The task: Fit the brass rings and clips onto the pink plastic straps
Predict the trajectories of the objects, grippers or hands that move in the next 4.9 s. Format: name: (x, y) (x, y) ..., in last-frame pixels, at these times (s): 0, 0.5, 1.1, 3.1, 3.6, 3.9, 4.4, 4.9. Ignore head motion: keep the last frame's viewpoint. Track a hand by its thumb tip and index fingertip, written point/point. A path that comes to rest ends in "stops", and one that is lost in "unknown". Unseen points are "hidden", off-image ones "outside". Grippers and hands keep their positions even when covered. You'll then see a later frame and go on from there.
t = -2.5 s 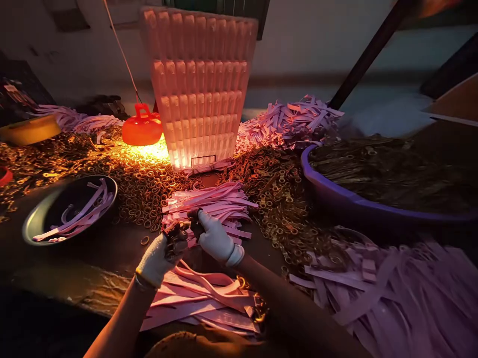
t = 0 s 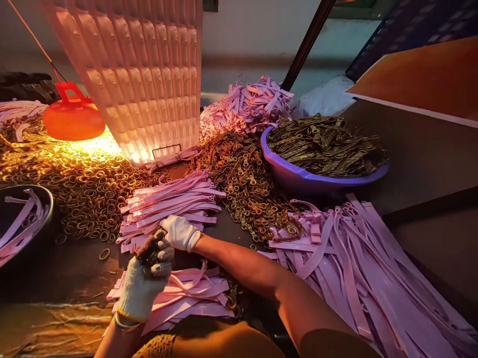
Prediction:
handful of brass rings: (153, 254) (135, 268) hidden (190, 299) hidden hidden hidden hidden
left hand: (158, 243)/(157, 237) (138, 246)/(140, 251) (189, 234)/(199, 228) (204, 271)/(197, 287) (210, 279)/(211, 282) (207, 301)/(220, 293) (179, 259)/(187, 255) (195, 259)/(189, 268)
right hand: (162, 234)/(164, 232) (180, 235)/(178, 240) (246, 257)/(237, 251) (212, 272)/(208, 274) (216, 279)/(208, 261) (226, 299)/(215, 285) (236, 301)/(239, 295) unknown

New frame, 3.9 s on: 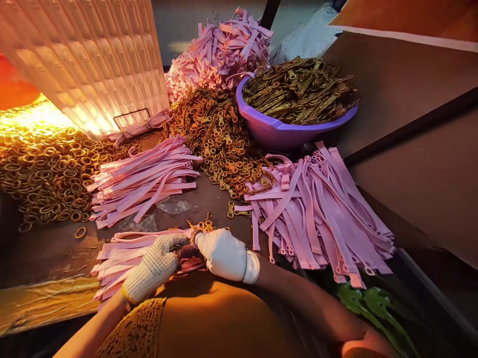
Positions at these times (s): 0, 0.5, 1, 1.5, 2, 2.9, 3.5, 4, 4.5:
handful of brass rings: hidden hidden hidden (164, 247) (175, 248) hidden hidden hidden hidden
pink plastic strap: hidden hidden hidden hidden hidden hidden (151, 203) (143, 226) (148, 215)
brass clip: hidden hidden (220, 198) (211, 206) (193, 229) (198, 219) (206, 212) (211, 213) (186, 216)
left hand: (187, 252)/(199, 244) (158, 223)/(167, 219) (171, 220)/(167, 229) (177, 226)/(178, 231) (189, 230)/(181, 245) unknown
right hand: (205, 247)/(195, 239) (214, 247)/(217, 242) unknown

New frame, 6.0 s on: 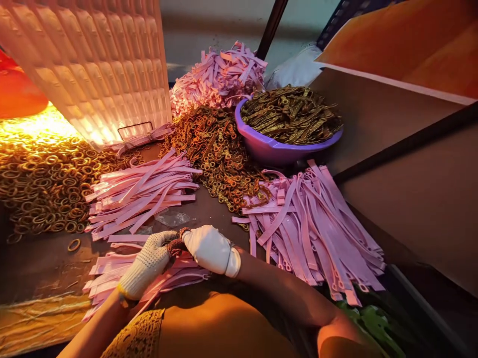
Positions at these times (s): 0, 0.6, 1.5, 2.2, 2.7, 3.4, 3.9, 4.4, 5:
handful of brass rings: hidden (168, 253) (174, 263) hidden hidden hidden hidden hidden hidden
brass clip: hidden (235, 173) (194, 236) (193, 227) (198, 210) (203, 209) (189, 221) (189, 228) (190, 232)
left hand: (184, 241)/(187, 242) (178, 230)/(182, 220) (184, 238)/(182, 251) (190, 240)/(187, 244) (185, 195)/(181, 203) (186, 179)/(184, 185) (186, 223)/(179, 240) (180, 243)/(185, 240) (184, 246)/(189, 246)
right hand: (190, 240)/(189, 239) (235, 172)/(232, 180) (194, 240)/(186, 227) (200, 235)/(193, 232) (201, 225)/(198, 210) (206, 222)/(199, 214) (195, 226)/(193, 231) (195, 237)/(193, 237) (200, 241)/(194, 235)

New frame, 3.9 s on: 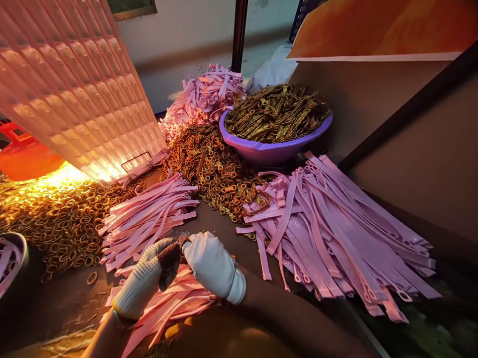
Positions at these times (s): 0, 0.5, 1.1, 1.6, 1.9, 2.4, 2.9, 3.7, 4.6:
handful of brass rings: hidden hidden hidden hidden (166, 276) (168, 284) (173, 282) (173, 285) hidden
brass clip: (184, 242) (187, 249) (190, 253) (200, 259) hidden hidden hidden hidden hidden
brass clip: hidden hidden hidden hidden hidden hidden hidden (206, 227) (192, 245)
left hand: (179, 245)/(175, 263) (178, 266)/(184, 262) (183, 269)/(189, 268) (157, 267)/(159, 257) (174, 254)/(178, 252) (175, 254)/(183, 261) (177, 254)/(178, 265) (180, 255)/(175, 267) (188, 248)/(187, 256)
right hand: (191, 246)/(190, 251) (196, 257)/(193, 258) (201, 262)/(195, 256) (205, 258)/(206, 255) (214, 208)/(214, 211) (210, 205)/(210, 209) unknown

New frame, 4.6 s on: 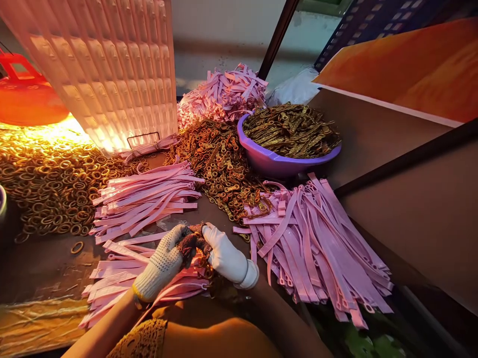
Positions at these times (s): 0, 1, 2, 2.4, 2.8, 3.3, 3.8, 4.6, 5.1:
handful of brass rings: hidden hidden hidden hidden hidden hidden (161, 256) (176, 260) (172, 265)
brass clip: (197, 233) (211, 219) (194, 231) (192, 238) (191, 239) (183, 249) hidden hidden hidden
brass clip: hidden hidden hidden hidden hidden hidden (225, 196) (189, 234) (194, 239)
right hand: (205, 248)/(190, 229) (226, 233)/(215, 217) (200, 236)/(198, 238) (200, 255)/(195, 244) (196, 250)/(194, 247) (193, 258)/(192, 253) (224, 208)/(222, 211) (181, 245)/(178, 228) (189, 239)/(190, 228)

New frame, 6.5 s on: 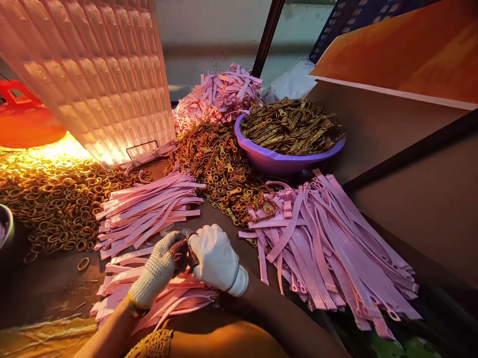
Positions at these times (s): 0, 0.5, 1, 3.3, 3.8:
handful of brass rings: hidden hidden (177, 229) hidden (169, 266)
brass clip: (188, 239) (208, 218) (197, 191) (208, 250) hidden
left hand: (189, 241)/(187, 243) (196, 206)/(202, 205) (182, 209)/(187, 208) unknown
right hand: (193, 252)/(194, 246) (211, 220)/(204, 213) (193, 191)/(197, 197) (219, 246)/(217, 243) (229, 198)/(229, 189)

